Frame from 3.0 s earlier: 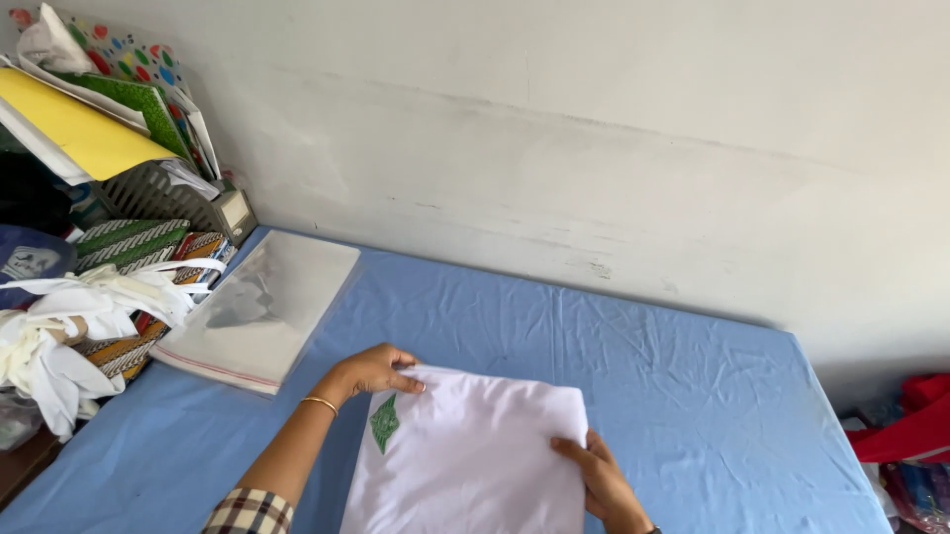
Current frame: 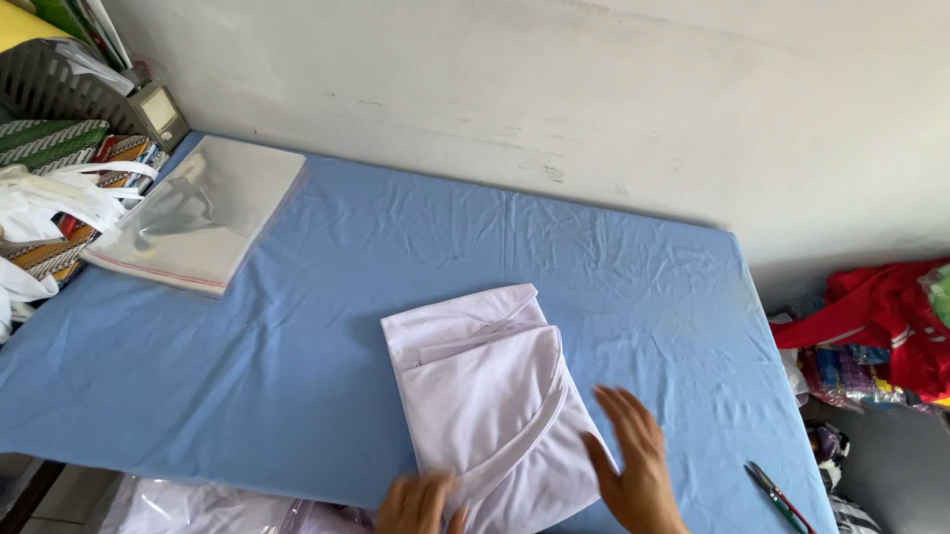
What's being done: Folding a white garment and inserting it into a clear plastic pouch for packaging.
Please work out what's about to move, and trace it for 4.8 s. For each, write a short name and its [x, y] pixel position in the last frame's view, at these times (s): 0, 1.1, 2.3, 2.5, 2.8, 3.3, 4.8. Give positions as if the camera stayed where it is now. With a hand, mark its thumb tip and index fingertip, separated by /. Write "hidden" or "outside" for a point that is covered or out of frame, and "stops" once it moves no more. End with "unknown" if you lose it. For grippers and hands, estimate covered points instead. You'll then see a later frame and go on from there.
white garment with green emblem: [490, 408] [486, 405] [487, 409] [488, 418] [483, 410] [482, 388] [477, 347]
left hand: [464, 498]/[451, 479] [452, 376]/[432, 369] [488, 495]/[482, 453] [464, 417]/[461, 372] [432, 463]/[455, 429] [444, 480]/[462, 450] [432, 323]/[397, 315]
right hand: [585, 437]/[596, 391] [519, 403]/[516, 354] [579, 462]/[591, 416] [532, 418]/[540, 365] [571, 498]/[537, 463] [588, 452]/[555, 446] [498, 313]/[499, 271]

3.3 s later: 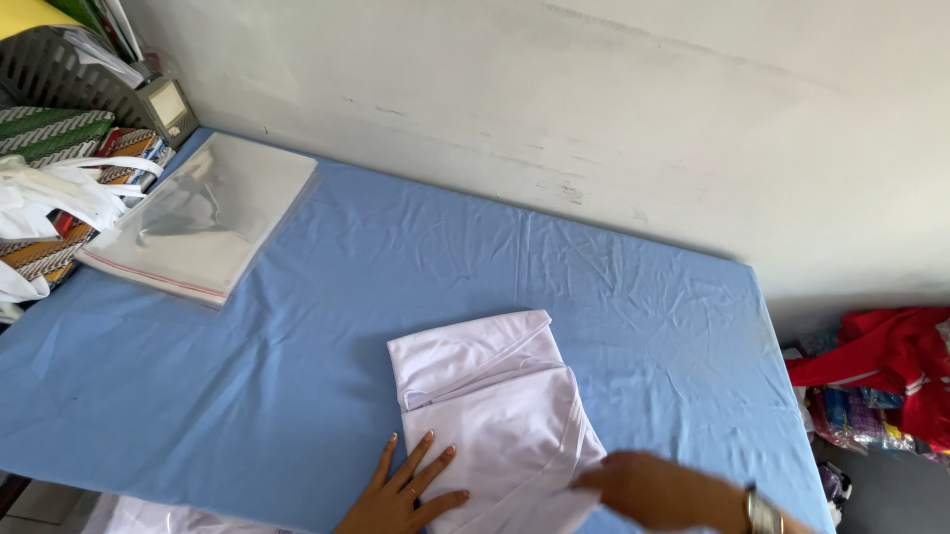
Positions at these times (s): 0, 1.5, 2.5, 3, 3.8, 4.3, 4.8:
white garment with green emblem: [493, 423] [488, 376] [539, 428] [520, 439] [528, 414] stops
left hand: [449, 521]/[470, 490] [443, 348]/[407, 336] [482, 496]/[498, 469] [505, 401]/[512, 363] [231, 298]/[219, 266] [196, 260]/[190, 256] [235, 244]/[232, 251]
right hand: [602, 500]/[566, 489] [512, 341]/[515, 297] [625, 518]/[603, 486] [555, 438]/[569, 384] [580, 431]/[591, 387] [571, 426]/[572, 392] [561, 431]/[569, 394]

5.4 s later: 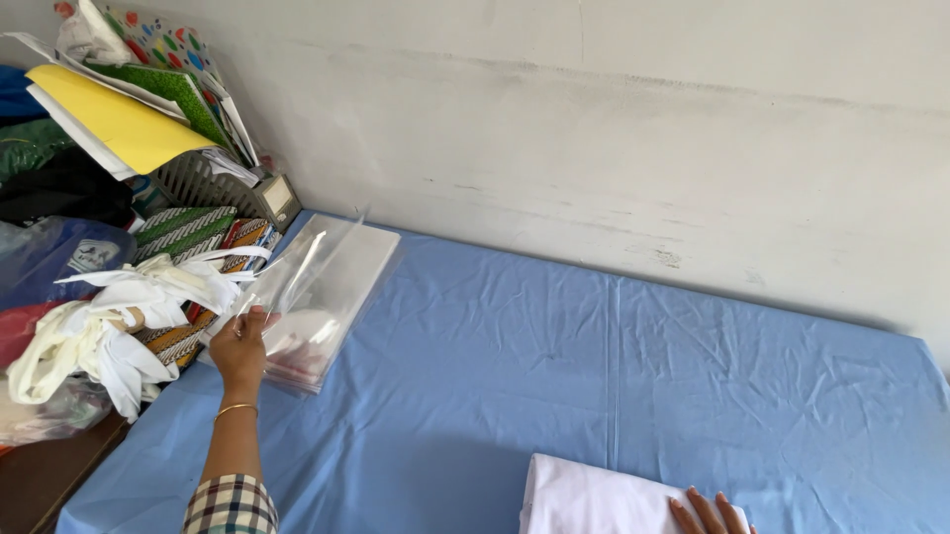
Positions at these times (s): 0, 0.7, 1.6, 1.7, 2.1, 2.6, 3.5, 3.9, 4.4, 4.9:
white garment with green emblem: [620, 503] [620, 503] outside outside outside outside outside outside outside outside
clear plastic pouch: [294, 279] [296, 277] [452, 437] [455, 443] [457, 454] [457, 454] [457, 454] [457, 454] [457, 454] [478, 456]
left hand: [257, 307]/[269, 322] [283, 310]/[270, 308] outside/[472, 517] outside/[491, 506] outside outside/[599, 533] outside/[605, 531] outside/[628, 507] outside outside/[510, 522]
right hand: outside/[672, 499] outside/[670, 497] outside outside outside/[708, 506] outside outside outside outside outside

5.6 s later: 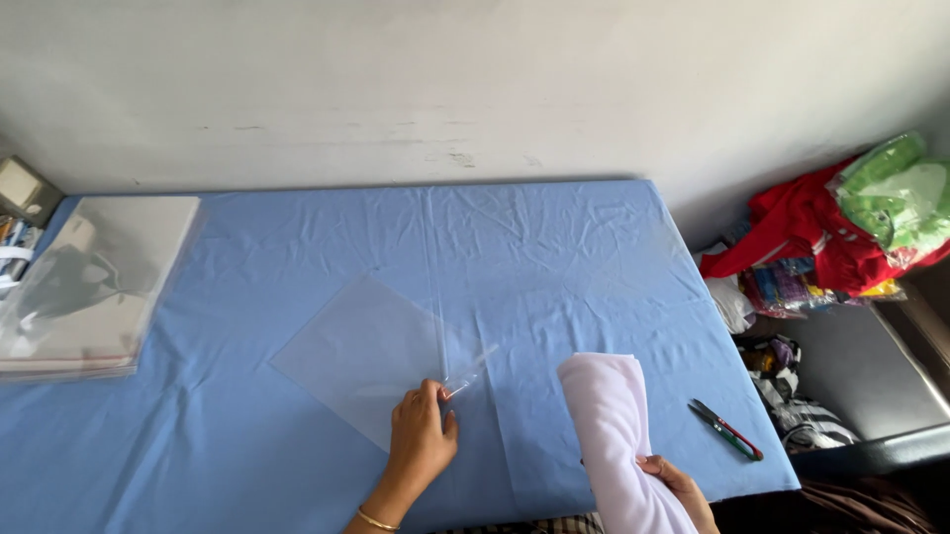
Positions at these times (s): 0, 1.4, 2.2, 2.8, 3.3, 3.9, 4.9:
white garment with green emblem: [620, 448] [499, 455] [518, 420] [539, 419] [558, 416] [550, 423] [546, 426]
clear plastic pouch: [383, 363] [385, 340] [448, 314] [468, 349] [478, 340] [508, 351] [480, 363]
left hand: [449, 416]/[445, 401] [442, 417]/[437, 417] [405, 435]/[358, 401] [477, 416]/[511, 399] [477, 413]/[485, 418] [540, 419]/[525, 395] [508, 450]/[512, 444]
right hand: [639, 460]/[609, 459] [517, 470]/[506, 416] [536, 451]/[536, 397] [556, 449]/[587, 377] [560, 432]/[592, 368] [609, 425]/[598, 427] [521, 411]/[486, 426]

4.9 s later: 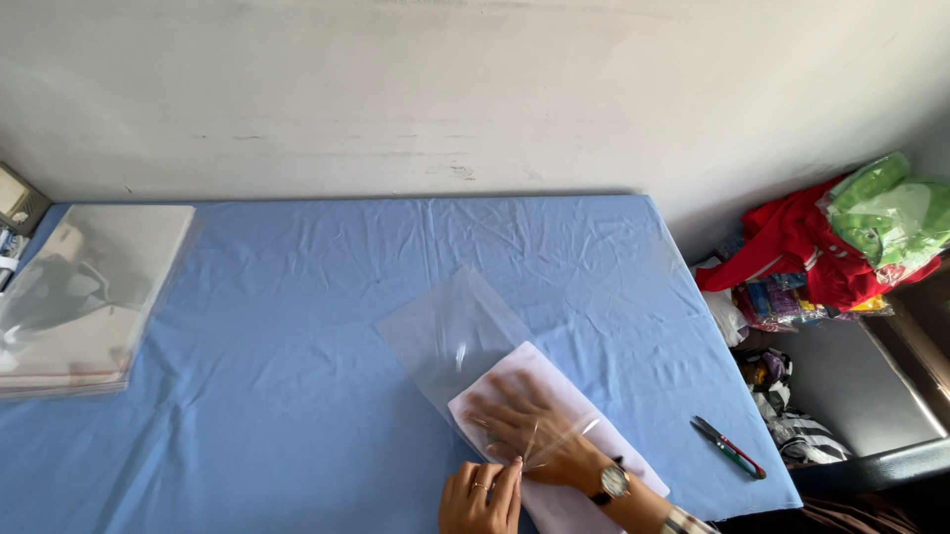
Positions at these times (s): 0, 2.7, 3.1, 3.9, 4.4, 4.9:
white garment with green emblem: [552, 442] [540, 447] [542, 452] [536, 445] [611, 435] [689, 376]
clear plastic pouch: [487, 378] [490, 419] [499, 421] [496, 426] [598, 441] [680, 394]
left hand: [513, 467]/[517, 460] [539, 481]/[529, 454] [482, 425]/[476, 417] [502, 458]/[510, 450] [629, 362]/[597, 380] [658, 300]/[658, 308]
right hand: [525, 426]/[493, 443] [620, 463]/[574, 443] [588, 477]/[569, 457] [575, 468]/[566, 453] [632, 438]/[625, 414] [710, 371]/[660, 340]

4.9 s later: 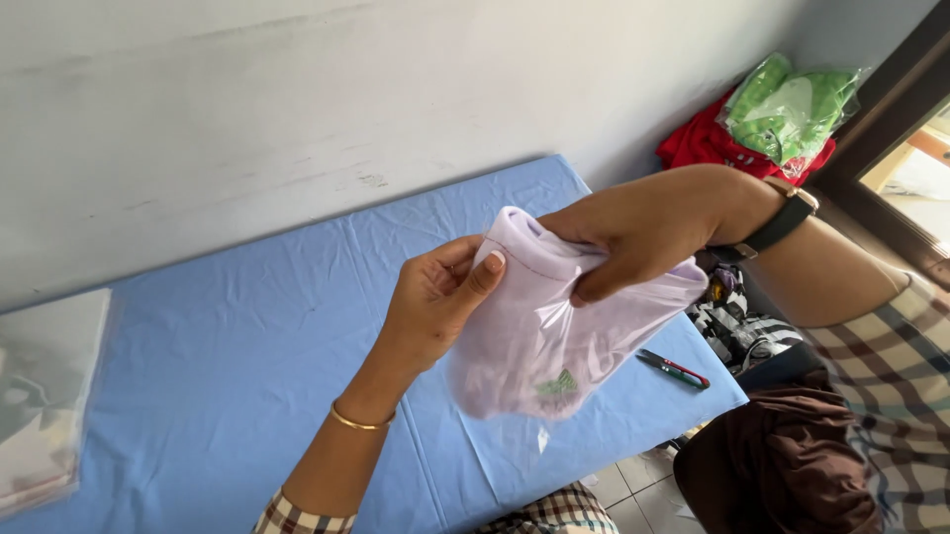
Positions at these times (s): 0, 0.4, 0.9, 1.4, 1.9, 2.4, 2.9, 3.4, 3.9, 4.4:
white garment with green emblem: [557, 319] [523, 331] [499, 398] [498, 407] [507, 407] [508, 413] [508, 360] [489, 375] [430, 321] [443, 330]
clear plastic pouch: [552, 338] [520, 339] [491, 404] [489, 413] [493, 414] [494, 417] [508, 363] [489, 372] [435, 328] [449, 342]
left hand: [503, 259]/[520, 266] [489, 252]/[501, 227] [441, 423]/[415, 376] [480, 435]/[442, 383] [485, 406]/[472, 362] [544, 345]/[508, 354] [495, 351]/[501, 303] [412, 308]/[426, 269] [428, 424]/[438, 394] [503, 398]/[491, 343]
right hand: [572, 310]/[531, 294] [546, 313]/[487, 296] [571, 355]/[562, 354] [569, 351]/[561, 368] [577, 359]/[567, 365] [595, 404]/[601, 414] [618, 337]/[612, 328] [578, 255]/[579, 256] [525, 379]/[531, 380] [546, 369]/[545, 361]

